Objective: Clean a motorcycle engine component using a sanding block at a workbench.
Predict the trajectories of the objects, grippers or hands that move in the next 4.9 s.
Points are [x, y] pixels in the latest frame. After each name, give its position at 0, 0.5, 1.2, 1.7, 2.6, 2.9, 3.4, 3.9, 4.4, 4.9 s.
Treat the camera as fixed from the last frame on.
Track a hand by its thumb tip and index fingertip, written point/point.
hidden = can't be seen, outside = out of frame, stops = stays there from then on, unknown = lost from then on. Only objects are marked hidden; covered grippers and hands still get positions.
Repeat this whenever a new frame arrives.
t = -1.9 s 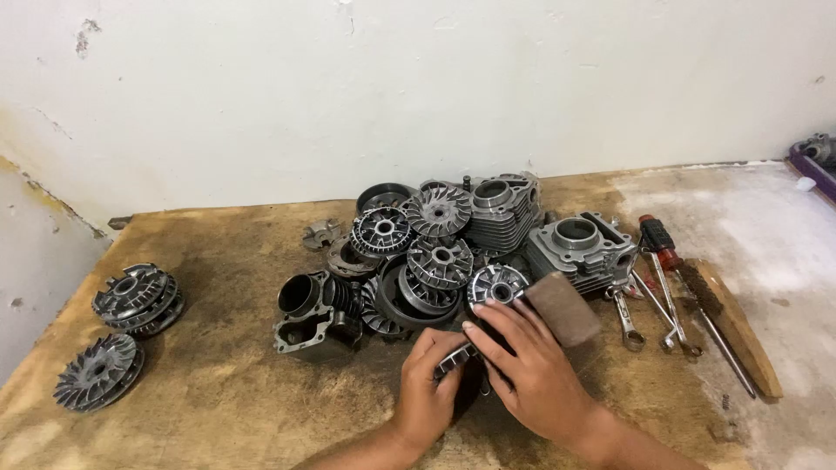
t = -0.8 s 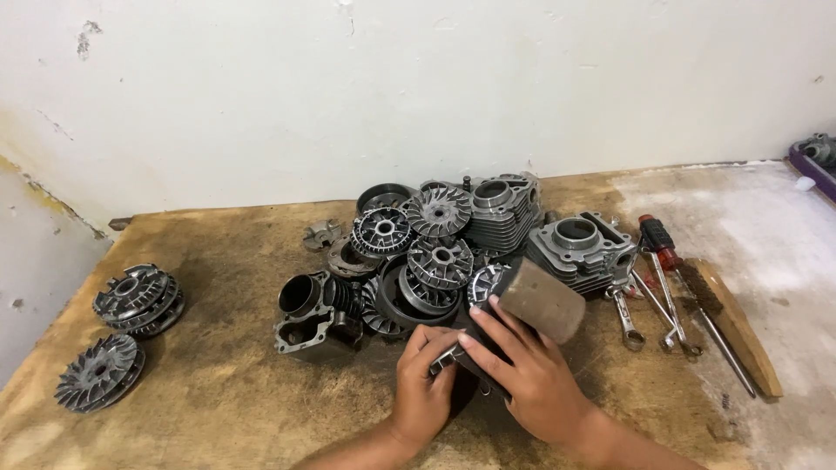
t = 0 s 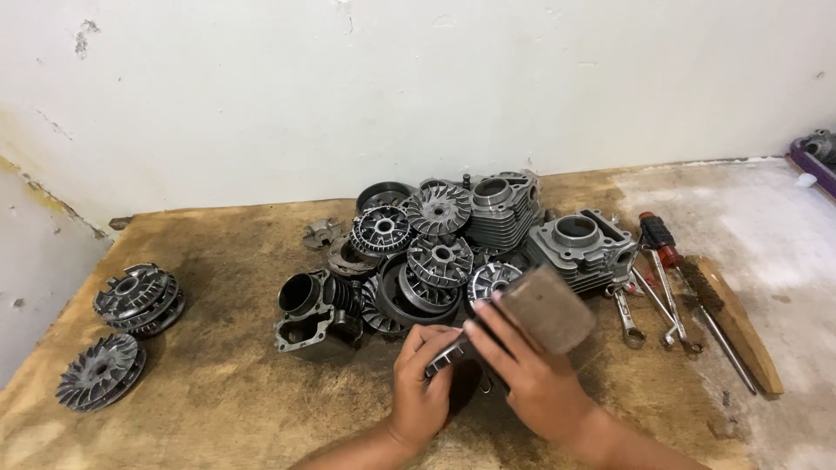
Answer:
finned metal pulley disc: [447, 356] [450, 354] [456, 349] [457, 349] [454, 353] [449, 355] [454, 341] [462, 356] [449, 352] [452, 351]
curled brown and black sandpaper strip: [541, 312] [553, 300] [570, 296] [549, 312] [561, 302] [561, 307] [585, 292] [576, 288] [554, 299] [543, 296]
right hand: [512, 354]/[467, 321] [505, 351]/[476, 316] [508, 341]/[490, 298] [489, 354]/[488, 305] [496, 354]/[476, 319] [508, 350]/[467, 329] [516, 333]/[489, 306] [512, 339]/[495, 320] [510, 347]/[481, 326] [503, 358]/[483, 328]

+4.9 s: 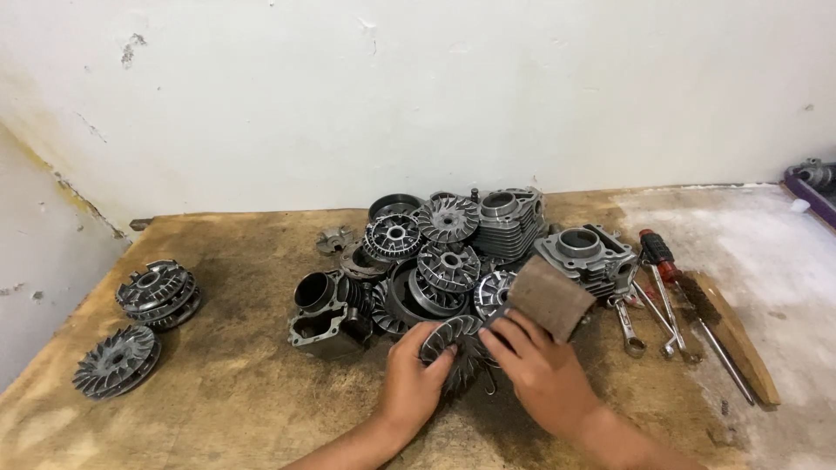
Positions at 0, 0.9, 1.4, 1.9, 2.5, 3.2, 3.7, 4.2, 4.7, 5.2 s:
finned metal pulley disc: [456, 350] [458, 360] [458, 364] [457, 365] [454, 377] [450, 356] [452, 357] [457, 348] [458, 342] [456, 337]
curled brown and black sandpaper strip: [543, 300] [543, 284] [506, 301] [527, 289] [491, 310] [551, 274] [514, 292] [506, 298] [512, 297] [528, 290]
left hand: [449, 352]/[454, 336] [451, 350]/[457, 344] [448, 350]/[459, 340] [451, 348]/[463, 339] [451, 350]/[456, 338] [444, 343]/[450, 331] [448, 347]/[452, 331] [451, 346]/[452, 322] [449, 345]/[452, 321] [439, 341]/[433, 340]
right hand: [505, 359]/[486, 329] [521, 348]/[499, 327] [494, 379]/[477, 351] [517, 353]/[493, 334] [492, 386]/[473, 363] [536, 338]/[510, 318] [514, 349]/[491, 333] [496, 367]/[478, 343] [501, 366]/[483, 340] [511, 355]/[494, 330]

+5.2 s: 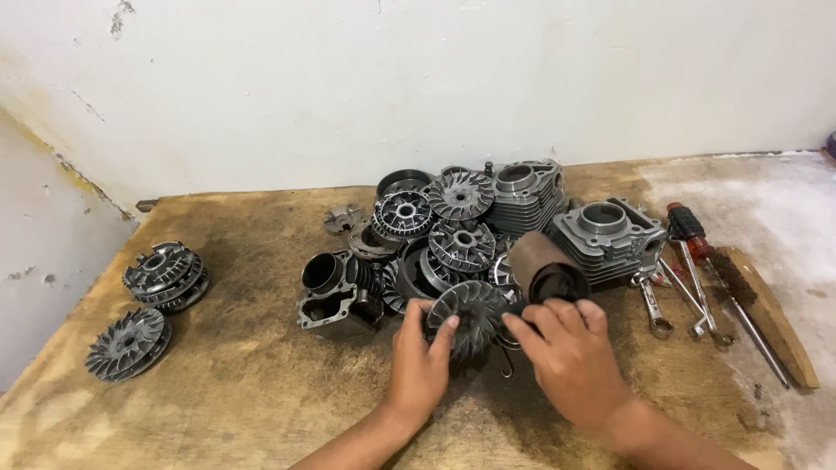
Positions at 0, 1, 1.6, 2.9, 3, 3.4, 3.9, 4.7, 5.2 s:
finned metal pulley disc: [470, 319] [471, 322] [460, 315] [444, 305] [450, 308] [455, 309] [453, 308] [454, 316] [459, 316]
curled brown and black sandpaper strip: [546, 270] [543, 276] [542, 279] [542, 293] [534, 295] [534, 300] [527, 317] [534, 316] [527, 311]
left hand: [453, 324]/[447, 323] [457, 329]/[448, 309] [448, 327]/[441, 289] [434, 319]/[423, 290] [441, 322]/[430, 292] [446, 323]/[437, 293] [443, 322]/[427, 288] [451, 328]/[446, 310] [451, 328]/[453, 308]
right hand: [529, 337]/[511, 312] [529, 339]/[507, 314] [525, 342]/[508, 316] [514, 347]/[500, 323] [510, 346]/[496, 322] [506, 345]/[495, 321] [496, 360]/[486, 331] [500, 356]/[492, 332] [503, 365]/[503, 344]

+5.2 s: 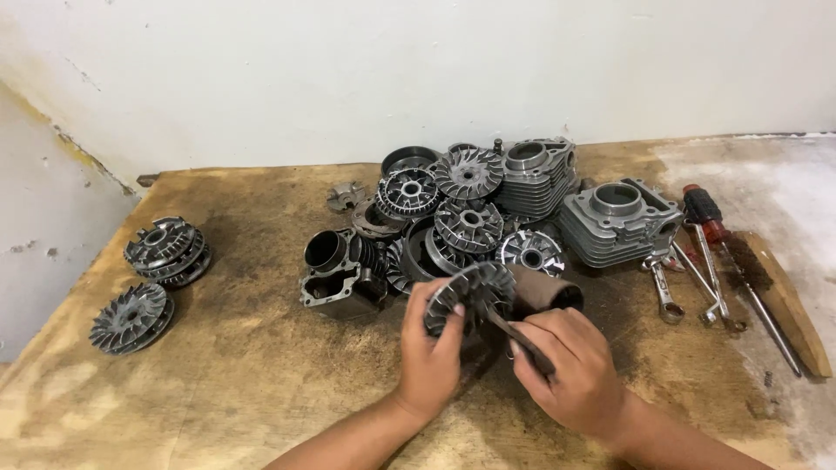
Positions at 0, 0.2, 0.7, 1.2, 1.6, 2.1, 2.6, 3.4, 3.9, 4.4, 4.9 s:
finned metal pulley disc: [469, 298] [450, 288] [470, 303] [433, 278] [441, 273] [450, 281] [469, 297] [456, 292] [460, 295] [443, 291] [455, 296]
curled brown and black sandpaper strip: [541, 294] [561, 296] [561, 290] [565, 296] [563, 286] [572, 278] [559, 275] [550, 296] [553, 297] [552, 303] [559, 306]
left hand: [461, 309]/[463, 289] [442, 303]/[429, 276] [459, 312]/[457, 295] [423, 288]/[410, 263] [438, 287]/[430, 267] [447, 307]/[417, 261] [466, 311]/[470, 289] [449, 298]/[455, 282] [453, 304]/[457, 288] [436, 297]/[421, 275] [444, 303]/[428, 278]
right hand: [514, 348]/[514, 327] [517, 341]/[518, 322] [517, 337]/[514, 315] [515, 338]/[515, 316] [515, 342]/[513, 315] [534, 338]/[523, 308] [526, 328]/[516, 302] [516, 331]/[516, 315] [512, 337]/[508, 318] [510, 352]/[510, 333] [516, 342]/[515, 326]

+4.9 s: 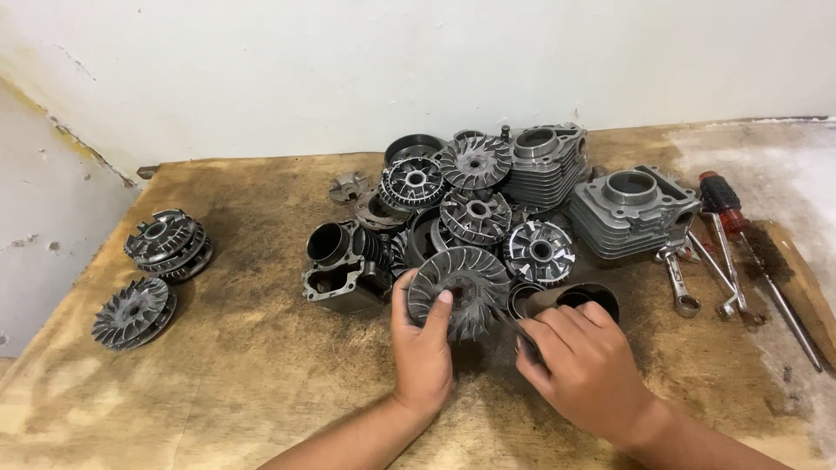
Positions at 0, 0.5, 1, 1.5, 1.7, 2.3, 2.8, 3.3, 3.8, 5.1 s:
finned metal pulley disc: [458, 291] [470, 300] [463, 297] [453, 288] [466, 297] [469, 298] [466, 294] [475, 300] [458, 290] [491, 314]
curled brown and black sandpaper strip: [568, 302] [568, 294] [557, 300] [581, 290] [567, 287] [562, 282] [565, 297] [566, 294] [562, 305] [563, 255]
left hand: [447, 298]/[431, 272] [463, 307]/[463, 277] [454, 304]/[451, 276] [443, 294]/[439, 268] [457, 305]/[456, 277] [461, 302]/[457, 275] [457, 303]/[446, 285] [469, 313]/[466, 285] [449, 301]/[434, 277] [437, 290]/[487, 282]
right hand: [523, 339]/[522, 323] [523, 345]/[523, 324] [513, 345]/[510, 323] [528, 333]/[526, 311] [522, 337]/[515, 315] [520, 334]/[521, 316] [518, 341]/[518, 321] [519, 337]/[519, 314] [515, 345]/[516, 329] [525, 343]/[500, 312]

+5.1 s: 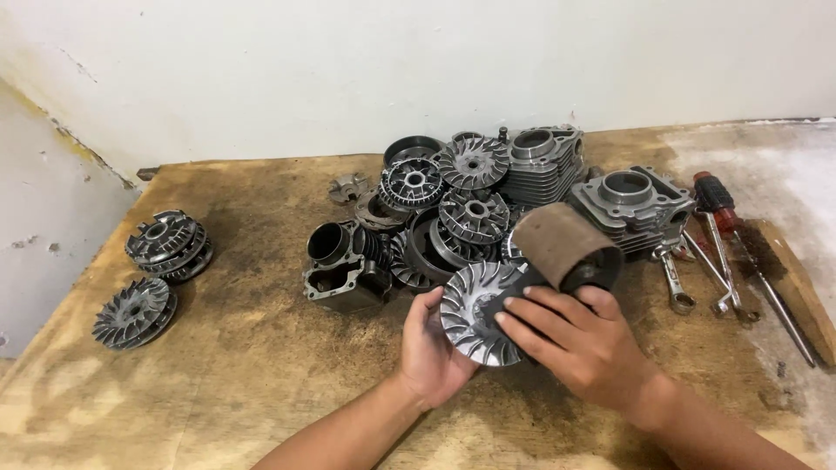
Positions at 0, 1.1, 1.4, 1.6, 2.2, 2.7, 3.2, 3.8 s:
finned metal pulley disc: [490, 313] [489, 321] [490, 322] [481, 319] [488, 324] [486, 327] [481, 325] [485, 333]
curled brown and black sandpaper strip: [562, 253] [552, 267] [556, 272] [539, 273] [553, 271] [551, 273] [565, 279] [532, 278]
left hand: [437, 290]/[487, 281] [434, 291]/[499, 279] [436, 294]/[503, 284] [430, 289]/[498, 283] [436, 303]/[499, 286] [430, 296]/[502, 288] [421, 288]/[500, 280] [440, 291]/[508, 283]
right hand: [524, 341]/[500, 311] [509, 358]/[480, 322] [507, 359]/[482, 321] [506, 370]/[474, 338] [507, 363]/[481, 327] [507, 367]/[480, 336] [505, 369]/[485, 342] [509, 369]/[486, 360]

